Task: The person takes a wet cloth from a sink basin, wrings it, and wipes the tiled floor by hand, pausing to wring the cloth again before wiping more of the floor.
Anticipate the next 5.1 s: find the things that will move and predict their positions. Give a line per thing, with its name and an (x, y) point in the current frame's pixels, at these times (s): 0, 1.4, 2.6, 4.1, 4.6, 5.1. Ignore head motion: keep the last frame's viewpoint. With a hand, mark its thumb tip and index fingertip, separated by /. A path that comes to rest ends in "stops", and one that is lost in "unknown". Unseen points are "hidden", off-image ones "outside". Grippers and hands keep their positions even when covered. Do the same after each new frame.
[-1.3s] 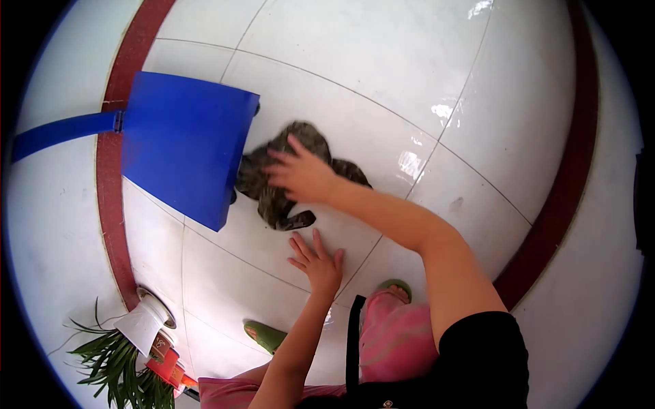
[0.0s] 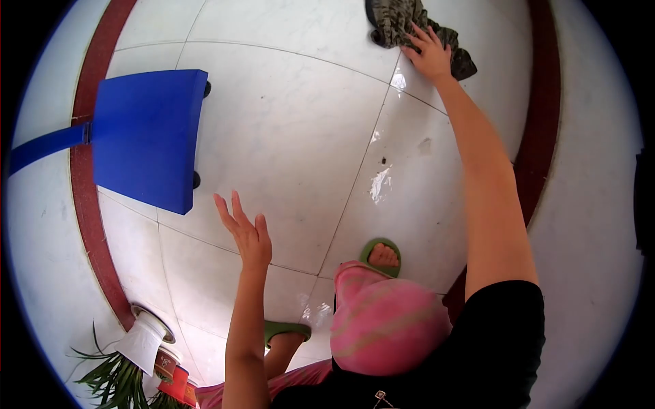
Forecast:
dark patterned cloth: (414, 28) (478, 142) (281, 95) (144, 288) (173, 268) (146, 286)
left hand: (259, 213)/(235, 192) (278, 205)/(254, 179) (257, 229)/(239, 210) (146, 286)/(138, 286) (192, 271)/(183, 258) (153, 285)/(142, 282)
right hand: (400, 50)/(402, 35) (478, 160)/(490, 155) (246, 127)/(245, 103) (183, 230)/(175, 213) stops

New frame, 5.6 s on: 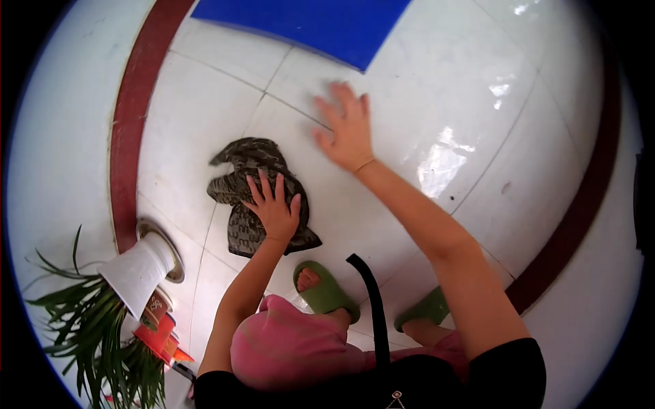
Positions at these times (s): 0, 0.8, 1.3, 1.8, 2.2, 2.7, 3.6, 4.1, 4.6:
dark patterned cloth: (258, 194) (448, 136) (440, 198) (523, 180) (489, 237) (531, 213) (490, 276) (461, 307) (405, 355)
left hand: (296, 196)/(279, 176) (421, 183)/(433, 144) (421, 249)/(422, 217) (502, 214)/(518, 191) (456, 269)/(476, 250) (511, 235)/(528, 222) (473, 272)/(488, 272) (441, 308)/(458, 307) (403, 351)/(406, 351)
right hand: (312, 136)/(313, 106) (456, 160)/(462, 131) (437, 214)/(444, 180) (529, 180)/(546, 173) (491, 240)/(508, 223) (535, 219)/(549, 215) unknown

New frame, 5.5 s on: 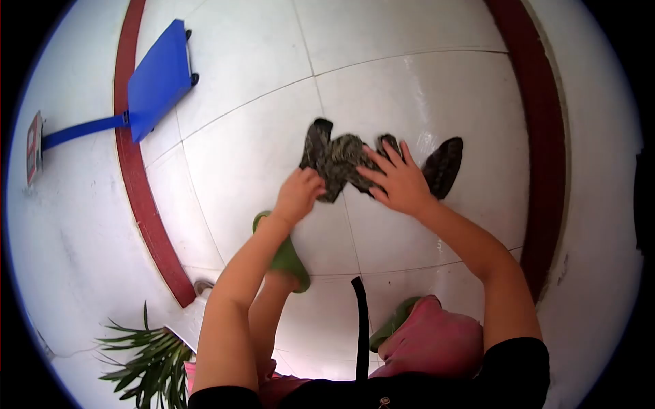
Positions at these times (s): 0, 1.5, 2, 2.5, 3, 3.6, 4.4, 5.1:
dark patterned cloth: (358, 164) (315, 312) (214, 180) (255, 308) (226, 276) (234, 226) (295, 161) (338, 251)
left hand: (324, 193)/(322, 188) (315, 335)/(308, 322) (285, 319)/(271, 315) (284, 319)/(273, 316) (284, 320)/(271, 322) (285, 320)/(274, 320) (296, 307)/(282, 303) (319, 303)/(302, 294)
right hand: (376, 189)/(364, 170) (330, 315)/(317, 311) (202, 194)/(199, 166) (259, 317)/(248, 312) (232, 290)/(219, 280) (242, 238)/(228, 227) (304, 180)/(289, 161) (351, 269)/(333, 256)

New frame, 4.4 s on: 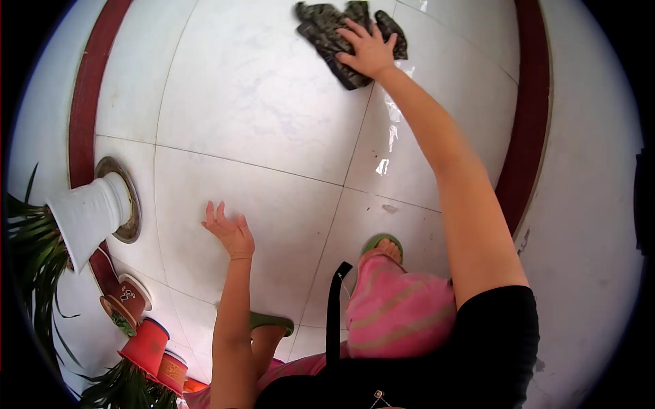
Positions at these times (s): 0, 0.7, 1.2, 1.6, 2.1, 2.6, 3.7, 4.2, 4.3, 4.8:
dark patterned cloth: (346, 39) (339, 147) (484, 173) (394, 189) (286, 189) (157, 261) (244, 286) (266, 291) (262, 280) (446, 226)
left hand: (239, 215)/(219, 204) (278, 213)/(260, 194) (272, 221)/(253, 202) (282, 253)/(272, 233) (336, 288)/(296, 267) (165, 262)/(148, 257) (271, 311)/(262, 298) (259, 316)/(222, 300) (257, 314)/(218, 297) (258, 314)/(231, 292)
right hand: (339, 61)/(339, 36) (342, 175)/(332, 150) (467, 180)/(485, 171) (378, 216)/(385, 193) (302, 240)/(269, 212) (272, 268)/(255, 253) (277, 267)/(259, 249) (249, 320)/(236, 303) (244, 306)/(232, 288) (428, 218)/(453, 198)

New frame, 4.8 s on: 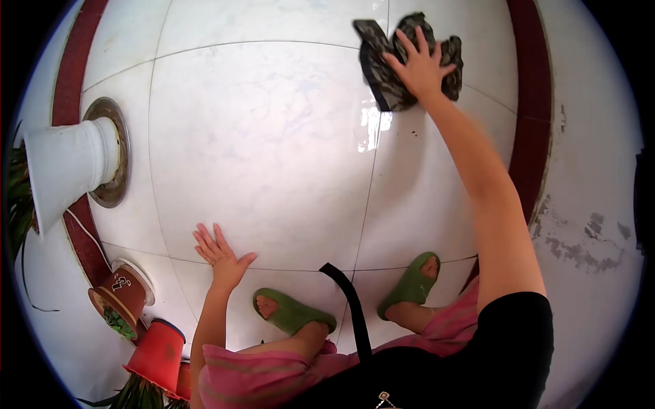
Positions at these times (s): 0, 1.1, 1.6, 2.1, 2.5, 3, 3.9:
dark patterned cloth: (407, 63) (293, 232) (455, 77) (465, 237) (494, 126) (399, 230) (460, 243)
left hand: (252, 255)/(213, 225) (247, 267)/(215, 233) (265, 263)/(266, 208) (394, 247)/(413, 212) (387, 200)/(399, 164) (372, 245)/(393, 208) (410, 374)/(417, 348)
right hand: (386, 62)/(398, 36) (282, 267)/(264, 246) (441, 68)/(458, 49) (456, 240)/(471, 223) (480, 121)/(487, 104) (385, 264)/(380, 248) (461, 250)/(474, 240)

